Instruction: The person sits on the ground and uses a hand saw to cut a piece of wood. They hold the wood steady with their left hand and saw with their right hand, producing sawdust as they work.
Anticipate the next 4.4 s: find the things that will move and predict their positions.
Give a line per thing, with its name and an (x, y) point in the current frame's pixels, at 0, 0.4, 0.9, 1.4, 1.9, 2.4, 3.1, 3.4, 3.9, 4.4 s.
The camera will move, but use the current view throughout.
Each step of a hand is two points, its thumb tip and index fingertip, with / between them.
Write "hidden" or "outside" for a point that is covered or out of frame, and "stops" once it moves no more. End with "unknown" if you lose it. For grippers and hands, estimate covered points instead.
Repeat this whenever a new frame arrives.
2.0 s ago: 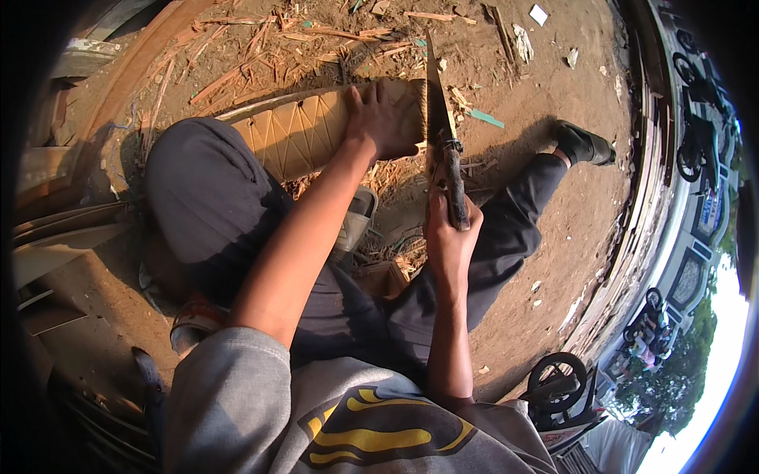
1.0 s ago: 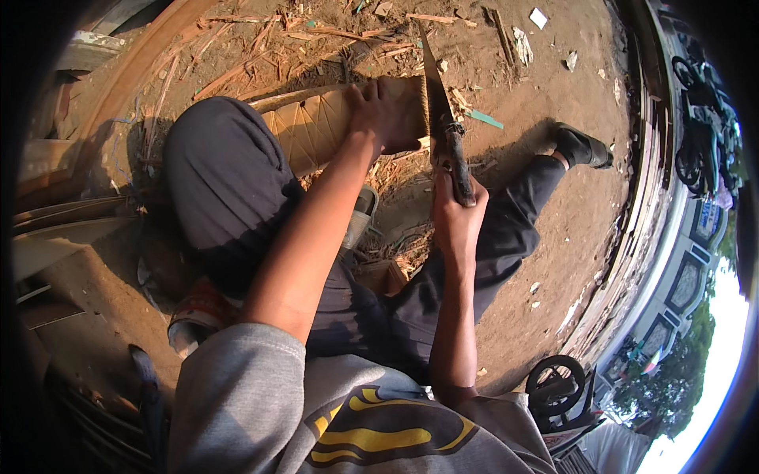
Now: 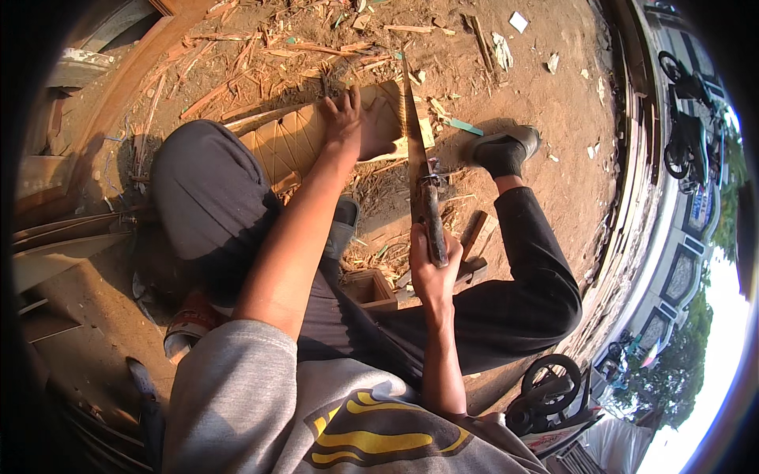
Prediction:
hand saw with dark handle: (421, 158) (427, 160) (425, 168) (424, 165) (429, 150) (426, 157) (429, 154) (427, 176) (429, 173) (428, 162)
left hand: (391, 148)/(383, 94) (351, 127)/(373, 116) (398, 162)/(397, 108) (391, 149)/(395, 107) (392, 149)/(400, 109) (390, 150)/(399, 110) (390, 150)/(397, 111) (393, 149)/(399, 111) stops
right hand: (417, 232)/(417, 249) (423, 226)/(421, 240) (417, 230)/(414, 243) (413, 226)/(415, 245) (424, 211)/(421, 225) (420, 220)/(417, 232) (426, 217)/(420, 225) (421, 241)/(417, 251) (425, 233)/(422, 247) (425, 222)/(422, 238)

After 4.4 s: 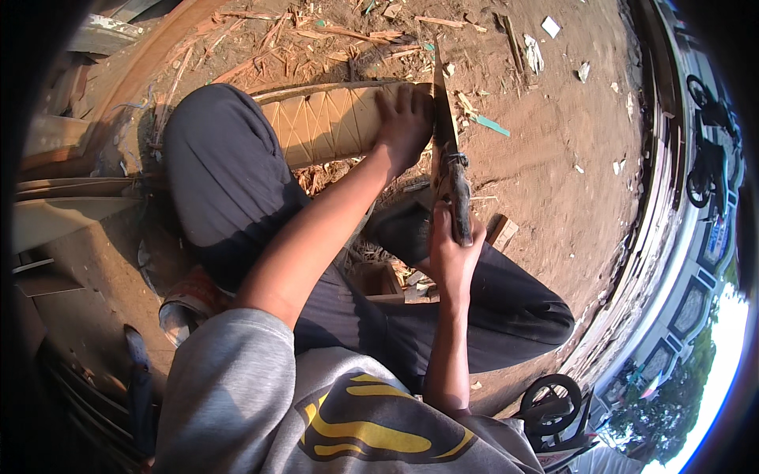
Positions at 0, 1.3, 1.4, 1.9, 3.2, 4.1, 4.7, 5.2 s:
hand saw with dark handle: (448, 146) (449, 146) (450, 133) (451, 121) (450, 126) (449, 135) (448, 135) (446, 165)
right hand: (440, 209)/(436, 226) (436, 207)/(432, 219) (436, 194)/(433, 207) (439, 183)/(435, 200) (439, 192)/(436, 210) (438, 195)/(435, 213) (436, 198)/(435, 217) (433, 231)/(430, 250)

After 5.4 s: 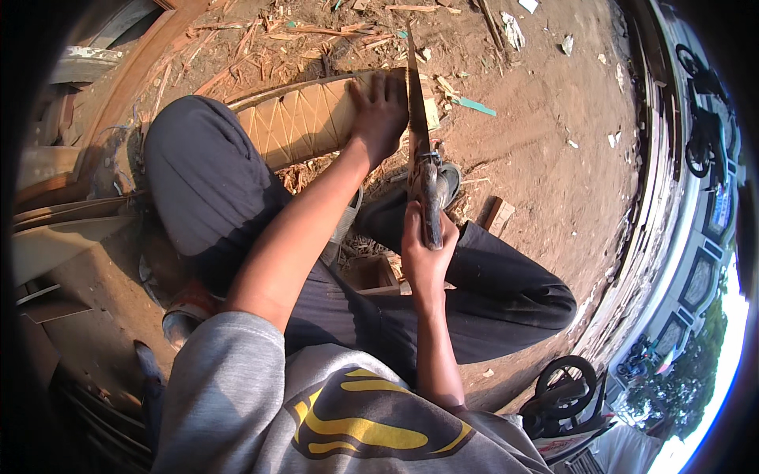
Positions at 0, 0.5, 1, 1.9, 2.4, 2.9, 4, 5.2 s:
hand saw with dark handle: (421, 142) (429, 142) (426, 132) (427, 121) (420, 103) (419, 102) (418, 131) (433, 121)
left hand: (387, 120)/(395, 87) (383, 122)/(395, 86) (384, 123)/(395, 84) (386, 123)/(398, 84) (389, 123)/(397, 83) (389, 121)/(397, 86) (383, 135)/(381, 79) (389, 104)/(375, 72)
right hand: (412, 205)/(409, 219) (420, 205)/(417, 224) (420, 194)/(418, 213) (419, 182)/(415, 196) (414, 163)/(412, 179) (410, 160)/(408, 175) (404, 198)/(401, 200) (438, 175)/(431, 197)

